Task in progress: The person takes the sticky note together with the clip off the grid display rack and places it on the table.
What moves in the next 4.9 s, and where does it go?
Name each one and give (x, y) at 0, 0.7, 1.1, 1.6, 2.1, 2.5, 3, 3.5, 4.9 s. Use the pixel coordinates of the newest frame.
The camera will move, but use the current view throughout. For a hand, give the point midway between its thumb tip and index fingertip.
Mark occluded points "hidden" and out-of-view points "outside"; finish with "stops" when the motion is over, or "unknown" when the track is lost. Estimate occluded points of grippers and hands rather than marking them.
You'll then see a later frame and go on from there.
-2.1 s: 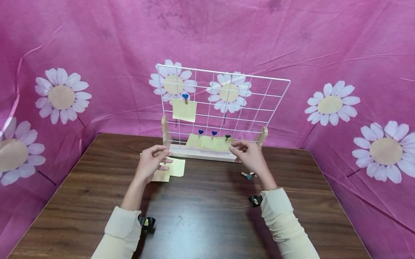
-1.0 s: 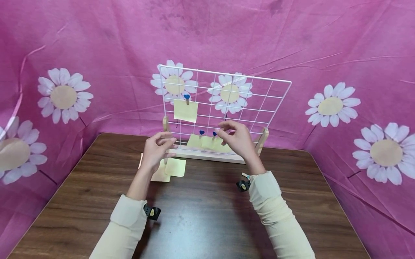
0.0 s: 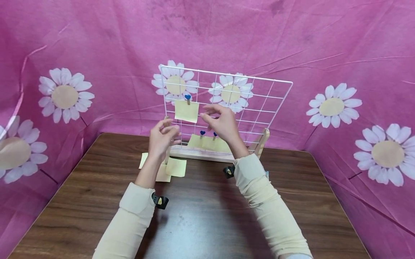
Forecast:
yellow sticky note: (187, 111) (187, 111) (187, 111) (186, 111) (186, 113) (187, 114) (187, 115) (189, 117) (187, 130)
blue heart wooden clip: (188, 99) (188, 99) (187, 97) (188, 96) (187, 97) (187, 97) (189, 96) (195, 95) (227, 120)
left hand: (178, 123) (177, 114) (178, 110) (181, 105) (180, 104) (180, 105) (180, 108) (182, 109) (180, 122)
right hand: (205, 110) (194, 98) (189, 94) (188, 92) (189, 93) (188, 92) (190, 91) (197, 91) (230, 118)

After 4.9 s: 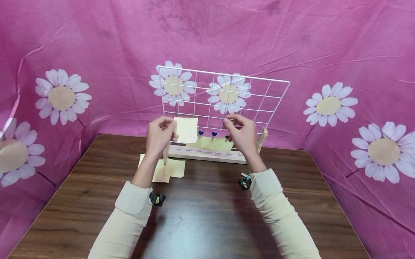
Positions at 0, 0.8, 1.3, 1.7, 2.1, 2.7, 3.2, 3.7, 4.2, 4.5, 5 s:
yellow sticky note: (185, 130) (182, 142) (179, 148) (179, 155) (179, 160) (178, 163) (179, 163) (180, 167) (181, 171) stops
blue heart wooden clip: (225, 120) (239, 139) (242, 147) (246, 155) (247, 162) (248, 169) (250, 173) (249, 175) stops
left hand: (179, 122) (173, 135) (172, 141) (172, 149) (173, 155) (172, 159) (172, 159) (174, 163) (175, 166) stops
right hand: (228, 118) (243, 136) (247, 145) (250, 153) (253, 160) (256, 167) (257, 172) (256, 176) (254, 177) stops

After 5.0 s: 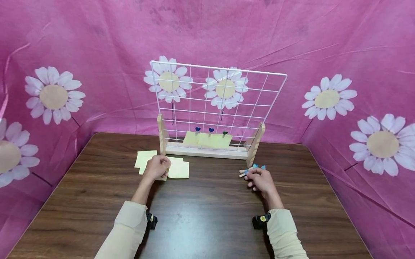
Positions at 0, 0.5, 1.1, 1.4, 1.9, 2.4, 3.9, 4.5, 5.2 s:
left hand: (172, 165) (172, 164) (173, 162) (176, 162) (181, 160) (190, 157) (211, 143) (216, 140) (218, 140)
right hand: (252, 174) (253, 174) (254, 170) (252, 166) (248, 160) (242, 151) (233, 132) (229, 131) (227, 132)

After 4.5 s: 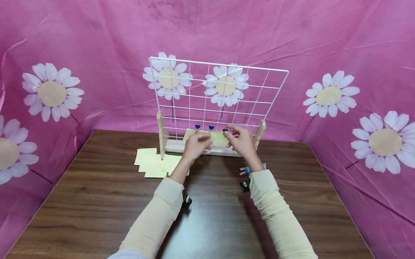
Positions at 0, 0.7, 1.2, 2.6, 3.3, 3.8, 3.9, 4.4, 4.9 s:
yellow sticky note: (219, 139) (219, 139) (221, 140) (219, 147) (213, 150) (207, 151) (206, 151) (195, 157) (185, 162)
black heart wooden clip: (225, 132) (225, 131) (226, 131) (231, 131) (237, 138) (237, 147) (237, 147) (241, 154) (247, 162)
left hand: (216, 138) (219, 138) (220, 140) (214, 145) (207, 147) (201, 148) (199, 149) (188, 156) (178, 162)
right hand: (229, 128) (228, 129) (228, 131) (235, 130) (242, 135) (243, 144) (242, 146) (248, 151) (255, 160)

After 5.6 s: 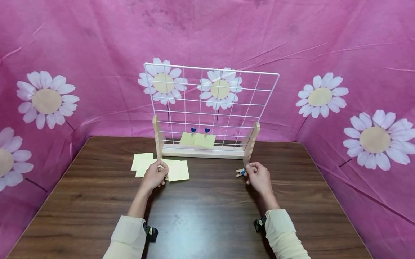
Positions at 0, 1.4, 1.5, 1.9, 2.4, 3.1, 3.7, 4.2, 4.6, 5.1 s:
left hand: (170, 171) (169, 173) (169, 174) (169, 174) (169, 171) (171, 167) (174, 164) (178, 159) (179, 156) (182, 154)
right hand: (252, 167) (250, 173) (250, 173) (250, 172) (250, 170) (245, 164) (237, 157) (229, 150) (224, 143) (222, 141)

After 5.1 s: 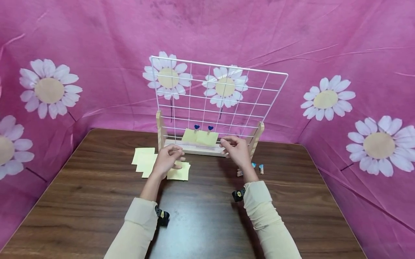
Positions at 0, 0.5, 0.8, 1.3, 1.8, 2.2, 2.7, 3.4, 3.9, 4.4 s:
left hand: (185, 150) (188, 144) (193, 143) (196, 141) (199, 141) (202, 142) (203, 144) (204, 147) (203, 147) (201, 144)
right hand: (225, 139) (220, 134) (220, 130) (214, 127) (213, 126) (212, 127) (211, 128) (212, 129) (213, 129) (217, 128)

